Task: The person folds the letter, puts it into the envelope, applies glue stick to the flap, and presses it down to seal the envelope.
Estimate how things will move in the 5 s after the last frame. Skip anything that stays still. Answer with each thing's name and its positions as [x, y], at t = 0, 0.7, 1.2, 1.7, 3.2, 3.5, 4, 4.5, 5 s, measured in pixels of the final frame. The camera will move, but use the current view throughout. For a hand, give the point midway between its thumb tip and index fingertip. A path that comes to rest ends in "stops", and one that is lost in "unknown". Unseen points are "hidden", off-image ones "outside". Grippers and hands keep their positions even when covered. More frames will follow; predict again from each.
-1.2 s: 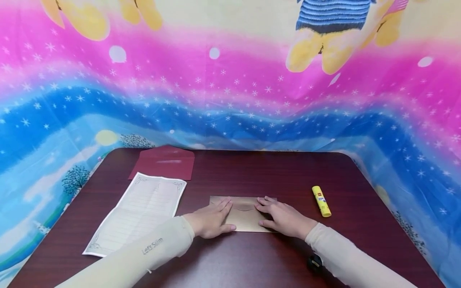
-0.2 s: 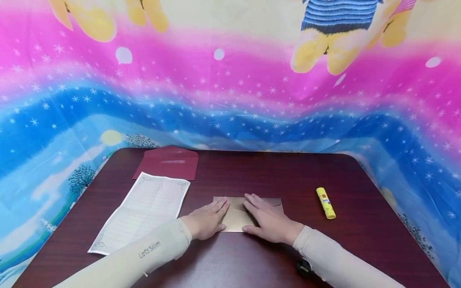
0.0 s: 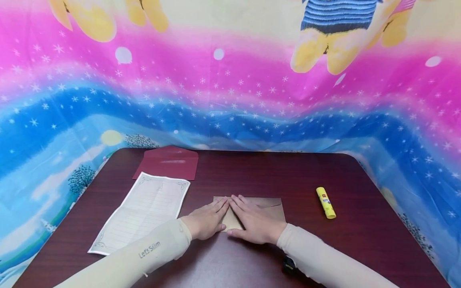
bronze-brown envelope: [249, 214] [249, 214] [249, 214] [249, 214] [249, 214] [250, 215] [250, 210] [249, 201] [247, 193]
left hand: [230, 217] [230, 216] [229, 216] [230, 216] [243, 230] [243, 241] [242, 238] unknown
right hand: [231, 216] [236, 218] [252, 216] [267, 216] [269, 233] [264, 242] [262, 239] [261, 232] [258, 216]

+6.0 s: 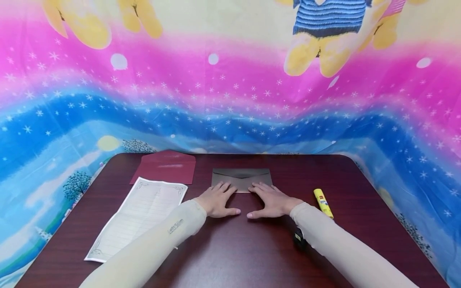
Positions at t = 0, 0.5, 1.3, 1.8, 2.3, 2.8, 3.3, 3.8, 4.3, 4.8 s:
bronze-brown envelope: [241, 180] [241, 174] [240, 170] stops
left hand: [240, 199] [240, 192] [240, 184] [239, 183] [233, 183] [234, 197] [229, 211] [213, 216] [187, 203] [147, 195]

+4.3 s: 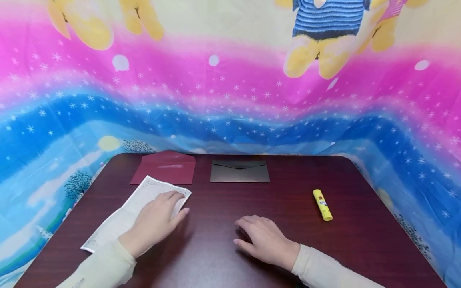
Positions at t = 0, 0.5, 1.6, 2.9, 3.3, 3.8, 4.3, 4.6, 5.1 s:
white letter paper: [137, 214] [145, 220] [155, 224] [209, 221] [226, 221] [235, 217] [241, 216] [241, 213] [242, 211]
left hand: [187, 203] [147, 194] [140, 198] [193, 206] [207, 209] [210, 214] [214, 212] stops
right hand: [237, 234] [233, 232] [230, 227] [241, 217] [247, 218] [258, 214] [266, 211] stops

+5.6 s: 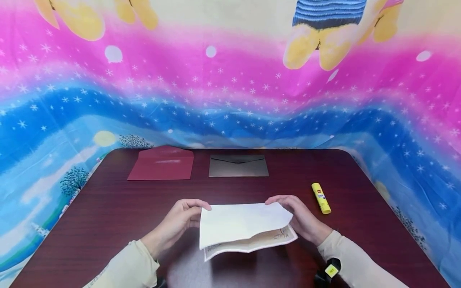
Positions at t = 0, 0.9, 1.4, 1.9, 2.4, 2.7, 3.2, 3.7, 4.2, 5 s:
white letter paper: [245, 224] [244, 244] [234, 228] [236, 211] [238, 205] [240, 207] [245, 223] [246, 234] [245, 254] [260, 231]
left hand: [211, 212] [233, 226] [229, 221] [226, 210] [223, 204] [223, 207] [225, 213] [233, 226] [243, 225] [237, 246]
right hand: [273, 203] [252, 209] [258, 190] [253, 205] [254, 206] [258, 208] [261, 208] [258, 211] [243, 221] [255, 198]

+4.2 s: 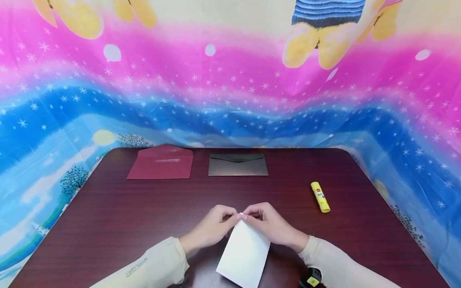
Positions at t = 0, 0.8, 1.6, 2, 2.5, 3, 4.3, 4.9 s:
white letter paper: [244, 253] [259, 229] [244, 203] [247, 202] [251, 201] stops
left hand: [242, 224] [236, 245] [234, 223] [232, 219] [201, 194] [167, 177] [137, 179] [135, 171]
right hand: [242, 220] [254, 197] [248, 210] [253, 206] [257, 204] stops

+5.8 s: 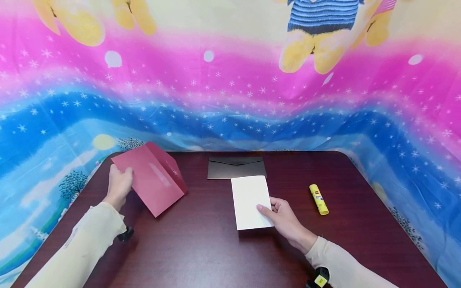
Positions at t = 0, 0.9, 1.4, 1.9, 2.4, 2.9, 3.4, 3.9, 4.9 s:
dark red envelope: [151, 177] [178, 195] [197, 204] [215, 211] [222, 213] [219, 211] [217, 211] [222, 213] [226, 215]
left hand: [130, 168] [164, 181] [188, 194] [206, 200] [213, 202] [208, 199] [208, 199] [212, 201] [217, 204]
right hand: [259, 205] [259, 206] [259, 203] [255, 206] [253, 207] [258, 209] [256, 210] [256, 210] [252, 213]

